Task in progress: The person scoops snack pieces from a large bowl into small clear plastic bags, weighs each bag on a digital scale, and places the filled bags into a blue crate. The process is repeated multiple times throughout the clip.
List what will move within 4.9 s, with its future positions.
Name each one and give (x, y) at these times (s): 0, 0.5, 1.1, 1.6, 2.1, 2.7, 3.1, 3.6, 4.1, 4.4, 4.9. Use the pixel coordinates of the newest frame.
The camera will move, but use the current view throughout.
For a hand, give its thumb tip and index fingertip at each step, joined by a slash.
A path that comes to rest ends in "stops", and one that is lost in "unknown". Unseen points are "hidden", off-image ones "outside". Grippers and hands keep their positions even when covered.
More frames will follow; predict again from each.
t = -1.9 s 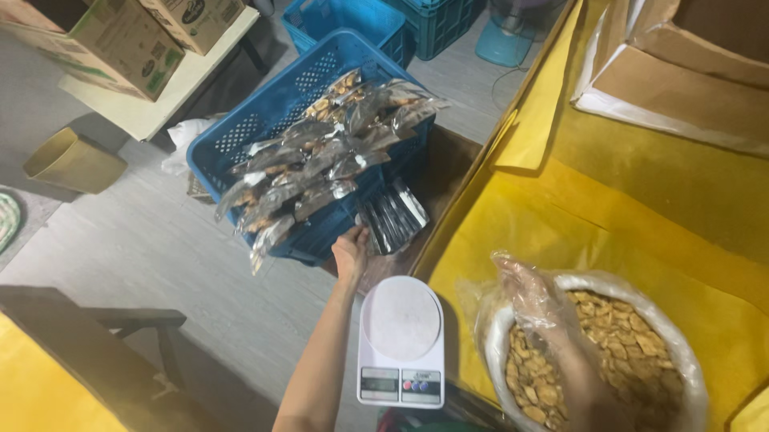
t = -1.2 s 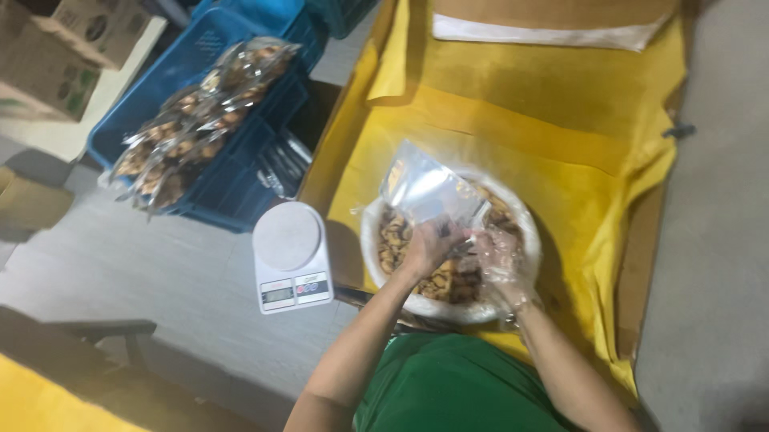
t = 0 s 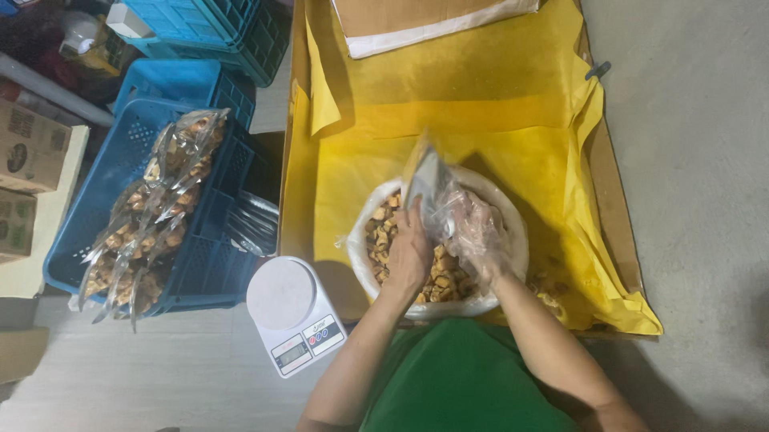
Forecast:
clear and silver zip pouch: (428, 186) (432, 209) (436, 222) (431, 221) (439, 219) (435, 221) (458, 213) (421, 174) (350, 204) (367, 200) (368, 214)
left hand: (426, 232)/(415, 193) (371, 214)/(366, 207) (376, 219)/(372, 208) (351, 220)/(366, 213) (378, 220)/(367, 194) (370, 208)/(373, 213) (388, 205)/(394, 210) (385, 189)/(411, 160) (325, 223)/(334, 182) (338, 219)/(350, 180) (337, 233)/(347, 194)
right hand: (446, 209)/(441, 202) (482, 224)/(479, 207) (488, 229)/(489, 209) (500, 225)/(490, 212) (496, 217)/(488, 204) (522, 218)/(491, 201) (550, 228)/(522, 192) (440, 177)/(432, 157) (424, 226)/(429, 195) (404, 254)/(405, 215) (408, 276)/(409, 220)

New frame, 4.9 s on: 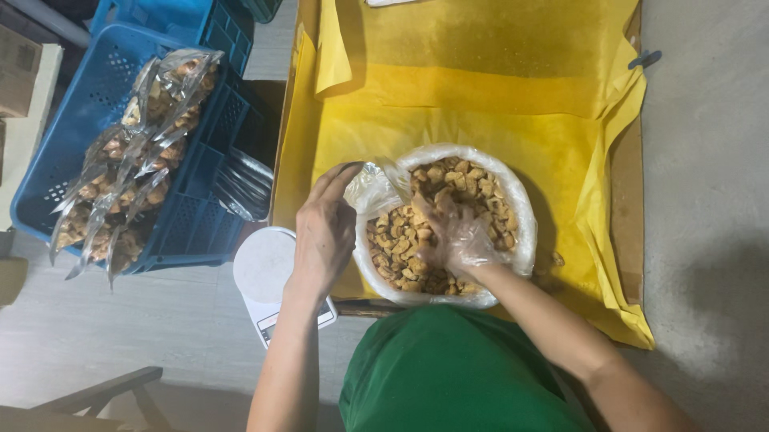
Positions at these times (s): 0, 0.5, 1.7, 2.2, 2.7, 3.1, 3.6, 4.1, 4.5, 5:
clear and silver zip pouch: (376, 190) (363, 211) (441, 226) (469, 212) (404, 204) (393, 210) (382, 216) (371, 220) (383, 220) (478, 214)
handful of golden snack pieces: hidden (440, 233) (500, 197) (490, 202) hidden hidden hidden hidden hidden hidden
handful of golden snack pieces: hidden hidden hidden hidden hidden hidden hidden hidden (455, 242) (516, 190)
left hand: (339, 209)/(355, 164) (330, 231)/(345, 187) (429, 248)/(427, 204) (480, 228)/(455, 177) (392, 221)/(385, 172) (377, 229)/(372, 181) (371, 236)/(363, 189) (358, 245)/(350, 195) (371, 248)/(364, 192) (478, 248)/(469, 188)
right hand: (410, 255)/(417, 194) (420, 249)/(409, 202) (524, 171)/(497, 162) (518, 169)/(529, 146) (461, 260)/(470, 223) (424, 268)/(433, 225) (441, 270)/(425, 232) (437, 270)/(429, 237) (456, 238)/(450, 219) (550, 172)/(546, 140)

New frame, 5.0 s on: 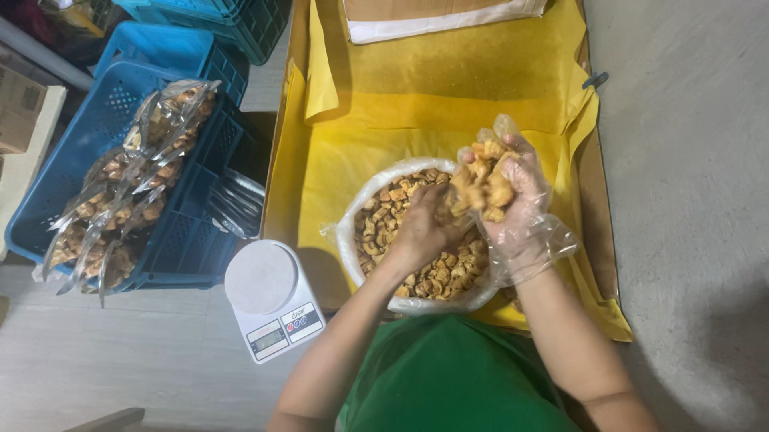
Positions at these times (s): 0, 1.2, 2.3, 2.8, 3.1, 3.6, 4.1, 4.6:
clear and silver zip pouch: (454, 210) (381, 203) (318, 208) (357, 216) (389, 213) (427, 211) (427, 213) (420, 217)
handful of golden snack pieces: hidden hidden hidden (414, 252) (451, 215) (454, 190) (430, 202) hidden
left hand: (455, 240)/(445, 187) (364, 227)/(375, 183) (305, 236)/(306, 189) (341, 240)/(349, 190) (380, 233)/(381, 185) (435, 225)/(424, 184) (419, 219)/(420, 188) (398, 223)/(412, 193)
right hand: (510, 163)/(505, 137) (459, 192)/(456, 188) (412, 255)/(400, 239) (412, 246)/(394, 236) (457, 200)/(452, 192) (456, 172)/(450, 158) (435, 155)/(418, 161) (487, 148)/(469, 150)

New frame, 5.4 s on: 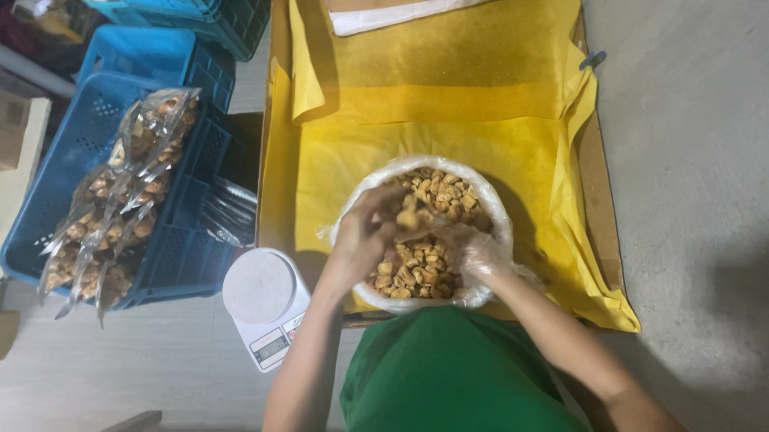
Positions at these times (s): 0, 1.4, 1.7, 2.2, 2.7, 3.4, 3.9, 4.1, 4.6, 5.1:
clear and silver zip pouch: (412, 220) (371, 229) (273, 253) (201, 302) (185, 310) (217, 253) (366, 157) (383, 159) (378, 164) (364, 175)
left hand: (391, 239)/(403, 198) (353, 234)/(365, 201) (249, 276)/(254, 230) (168, 317)/(160, 286) (125, 324)/(85, 316) (185, 245)/(183, 234) (334, 118)/(331, 122) (345, 103)/(334, 124) (348, 136)/(342, 118) (360, 152)/(373, 137)
right hand: (456, 250)/(444, 241) (459, 234)/(449, 213) (448, 231)/(434, 222) (433, 231)/(426, 220) (427, 250)/(421, 235) (427, 233)/(421, 230) (425, 199)/(405, 182) (438, 198)/(421, 186) (433, 202)/(416, 185) (422, 208)/(406, 198)

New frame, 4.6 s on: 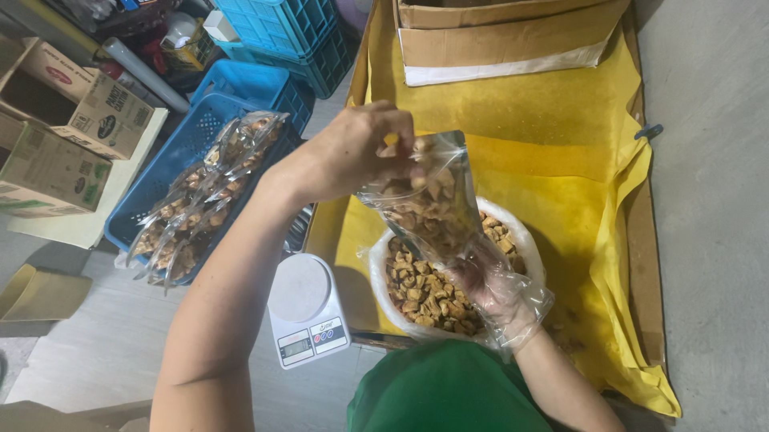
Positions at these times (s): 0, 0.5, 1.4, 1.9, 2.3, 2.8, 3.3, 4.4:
clear and silver zip pouch: (427, 200) (412, 208) (422, 326) (419, 324) (428, 317) (399, 315) (178, 166) (213, 165)
left hand: (407, 171)/(404, 156) (415, 186)/(428, 175) (410, 264)/(405, 266) (428, 251)/(426, 247) (396, 265)/(392, 261) (347, 268)/(337, 261) (185, 189)/(188, 153) (219, 147)/(211, 139)
right hand: (472, 244)/(458, 227) (461, 248)/(447, 237) (407, 265)/(403, 252) (441, 250)/(439, 227) (439, 251)/(436, 246) (404, 244)/(395, 238) (200, 148)/(168, 134) (228, 139)/(212, 139)

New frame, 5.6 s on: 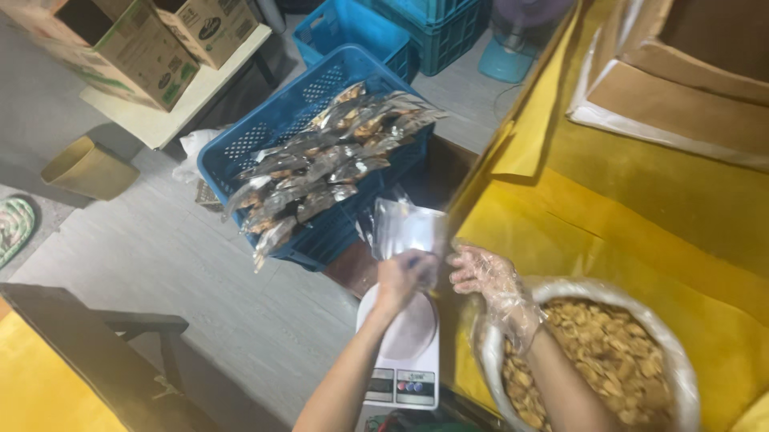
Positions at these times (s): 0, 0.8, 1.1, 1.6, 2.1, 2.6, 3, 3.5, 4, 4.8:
clear and silver zip pouch: (408, 238) (597, 303) (592, 301) (583, 312) (603, 305) (658, 338) (591, 346) (593, 340) (609, 353) (608, 344)
left hand: (429, 261)/(431, 264) (606, 363)/(614, 360) (609, 362)/(608, 362) (560, 357)/(600, 323) (592, 350)/(580, 293) (507, 283)/(511, 265) (525, 280)/(527, 274) (491, 283)/(504, 271) (531, 312)/(522, 274) (511, 285)/(523, 273)
right hand: (467, 260)/(459, 249) (613, 357)/(629, 331) (606, 349)/(600, 349) (626, 340)/(617, 326) (608, 352)/(602, 341) (732, 410)/(728, 384) (672, 401)/(654, 381) (697, 401)/(676, 381) stops

